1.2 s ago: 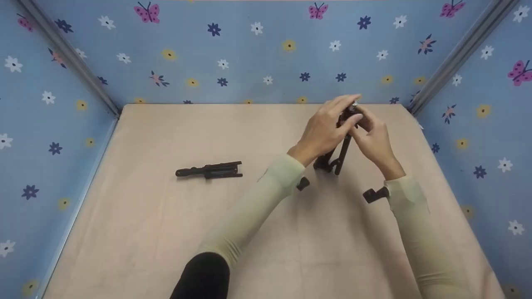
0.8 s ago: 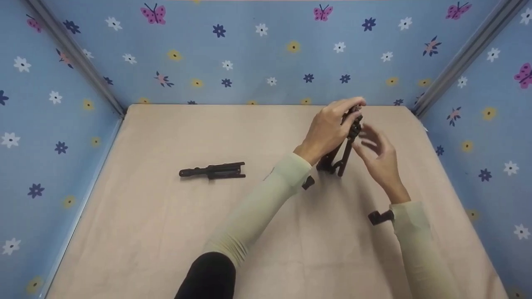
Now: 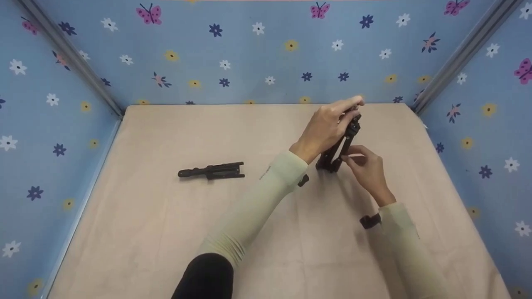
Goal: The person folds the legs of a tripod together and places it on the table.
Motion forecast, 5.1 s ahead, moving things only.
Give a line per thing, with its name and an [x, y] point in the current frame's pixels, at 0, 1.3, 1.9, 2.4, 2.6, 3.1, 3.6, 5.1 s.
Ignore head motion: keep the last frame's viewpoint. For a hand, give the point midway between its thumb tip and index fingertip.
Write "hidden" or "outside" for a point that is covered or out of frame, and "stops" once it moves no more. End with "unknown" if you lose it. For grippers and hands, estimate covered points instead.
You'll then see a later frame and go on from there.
black tripod with ball head: [342, 143] [341, 147] [341, 148] [341, 148] [341, 148] [339, 148] [350, 148] [359, 161]
left hand: [356, 105] [357, 112] [358, 111] [357, 112] [357, 112] [352, 112] [337, 113] [310, 154]
right hand: [338, 150] [342, 146] [338, 148] [330, 152] [326, 153] [327, 152] [343, 150] [362, 158]

